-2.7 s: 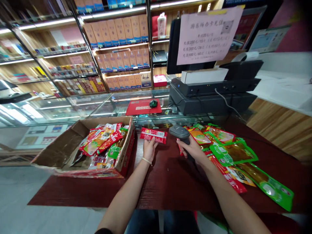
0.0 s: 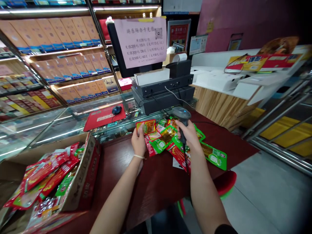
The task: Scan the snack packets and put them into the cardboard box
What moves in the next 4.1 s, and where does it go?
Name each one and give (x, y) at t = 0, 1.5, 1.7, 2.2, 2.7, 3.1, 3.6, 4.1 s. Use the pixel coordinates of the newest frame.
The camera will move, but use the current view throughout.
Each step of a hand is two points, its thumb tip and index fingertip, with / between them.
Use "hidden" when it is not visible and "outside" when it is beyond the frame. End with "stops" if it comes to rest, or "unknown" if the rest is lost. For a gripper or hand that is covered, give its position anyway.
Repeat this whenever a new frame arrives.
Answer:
black handheld barcode scanner: (182, 120) (144, 139) (145, 136) (143, 134) (123, 139) (130, 140) (175, 133) (226, 135)
small orange snack packet with red edges: (146, 127) (125, 140) (127, 139) (121, 132) (57, 157) stops
left hand: (142, 129)/(143, 125) (118, 145)/(115, 142) (117, 143)/(116, 141) (99, 144)/(100, 138) (43, 165)/(40, 151) (58, 164)/(64, 156) (135, 145)/(138, 139) (190, 145)/(189, 137)
right hand: (176, 121)/(179, 122) (140, 145)/(143, 138) (140, 142)/(145, 140) (136, 140)/(144, 140) (116, 147)/(124, 143) (123, 147)/(130, 144) (168, 137)/(174, 137) (219, 138)/(222, 139)

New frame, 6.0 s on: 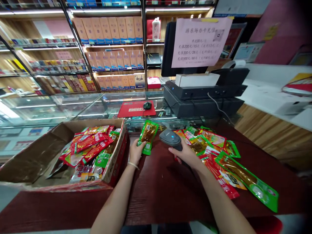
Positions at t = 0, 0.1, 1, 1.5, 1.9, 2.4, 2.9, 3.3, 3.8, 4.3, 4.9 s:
black handheld barcode scanner: (172, 141) (171, 141) (180, 133) (164, 132) (166, 137) (229, 158) (293, 192) (276, 183) (217, 161) (185, 157) (184, 159)
wide green snack packet: (148, 136) (148, 136) (152, 126) (96, 129) (89, 136) stops
slim red snack packet: (222, 179) (222, 179) (222, 179) (222, 179) (222, 179) (222, 179) (222, 179) (201, 161) (153, 141) (150, 141) (149, 141)
left hand: (146, 142)/(144, 140) (146, 142)/(145, 140) (146, 136)/(146, 131) (85, 137)/(88, 128) (91, 139)/(95, 135) (159, 150)/(162, 142) (211, 179)/(224, 175) (198, 165)/(200, 158) (155, 144)/(154, 141) (154, 144)/(151, 142) (154, 144)/(151, 142)
right hand: (169, 148)/(171, 137) (168, 149)/(170, 141) (173, 137)/(179, 137) (156, 137)/(163, 138) (158, 141)/(163, 140) (219, 162)/(225, 164) (283, 193)/(283, 194) (265, 185)/(267, 186) (209, 165)/(214, 167) (179, 164)/(183, 159) (178, 167)/(183, 160)

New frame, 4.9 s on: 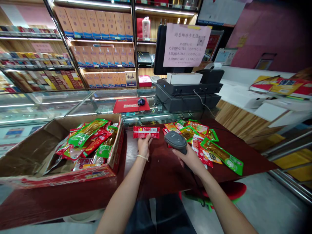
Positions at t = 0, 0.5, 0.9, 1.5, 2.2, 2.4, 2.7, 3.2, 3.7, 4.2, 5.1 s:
black handheld barcode scanner: (176, 143) (184, 136) (171, 135) (179, 134) (260, 154) (277, 159) (276, 158) (244, 141) (178, 124) (164, 131) (174, 126)
slim red snack packet: (146, 133) (147, 126) (97, 124) (106, 150) stops
long green snack packet: (223, 156) (223, 156) (223, 156) (223, 156) (223, 156) (228, 156) (227, 156) (180, 126) (145, 129) (140, 128) (141, 121)
left hand: (151, 134)/(148, 133) (149, 129)/(147, 129) (94, 131)/(87, 121) (104, 130)/(103, 124) (210, 150)/(212, 144) (226, 160)/(234, 154) (224, 156)/(227, 155) (181, 126)/(179, 125) (146, 129)/(143, 127) (143, 130)/(140, 129) (143, 126)/(141, 124)
right hand: (172, 150)/(176, 144) (177, 142)/(183, 144) (165, 140)/(170, 141) (174, 139)/(178, 137) (251, 156)/(257, 159) (267, 159)/(272, 163) (267, 158)/(270, 162) (236, 143)/(240, 145) (173, 126)/(177, 128) (163, 137)/(164, 132) (169, 130)/(172, 132)

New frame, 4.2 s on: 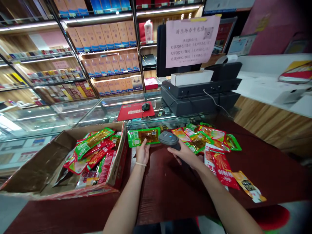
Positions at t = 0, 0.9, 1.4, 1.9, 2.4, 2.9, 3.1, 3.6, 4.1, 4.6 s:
black handheld barcode scanner: (170, 142) (181, 136) (177, 141) (181, 137) (257, 152) outside outside (302, 177) (202, 139) (172, 142)
long green snack packet: (144, 136) (143, 131) (99, 141) (104, 144) stops
yellow and white snack packet: (249, 187) (249, 187) (249, 187) (249, 187) (249, 187) (256, 192) (252, 195) (204, 164) (148, 140) (148, 137)
large red and white snack packet: (221, 167) (221, 167) (221, 167) (221, 167) (221, 167) (221, 167) (221, 167) (217, 163) (210, 165) (210, 165)
left hand: (147, 139)/(145, 138) (144, 138)/(143, 136) (104, 143)/(106, 135) (119, 140)/(121, 133) (206, 158)/(208, 154) (269, 209)/(252, 179) (264, 213)/(256, 187) (210, 169)/(210, 165) (147, 137)/(147, 135) (148, 138)/(145, 138)
right hand: (168, 148)/(170, 142) (175, 141)/(179, 142) (171, 144)/(174, 146) (176, 140)/(180, 142) (247, 155)/(254, 156) outside outside (287, 179)/(293, 181) (194, 142)/(200, 144) (169, 148)/(172, 144)

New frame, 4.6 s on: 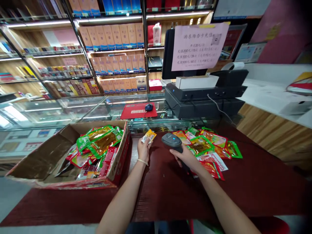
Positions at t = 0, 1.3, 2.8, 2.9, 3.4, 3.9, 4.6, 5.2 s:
black handheld barcode scanner: (173, 144) (174, 146) (234, 151) (232, 150) (230, 145) (179, 136) (179, 137) (171, 146)
yellow and white snack packet: (149, 137) (96, 135) hidden hidden hidden hidden hidden hidden
small green snack packet: (199, 146) (199, 146) (207, 148) (206, 148) (188, 137) (147, 140) (151, 143) (149, 141)
left hand: (149, 138)/(146, 138) (99, 138)/(99, 127) (198, 159)/(196, 146) (198, 157)/(195, 146) (179, 146)/(180, 139) (147, 145)/(146, 140) (154, 148)/(152, 144) (151, 147)/(148, 144)
right hand: (170, 149)/(172, 146) (169, 150)/(173, 151) (227, 155)/(232, 156) (225, 154)/(229, 155) (221, 148)/(227, 151) (174, 140)/(178, 142) (174, 142)/(178, 141) (168, 154)/(169, 149)

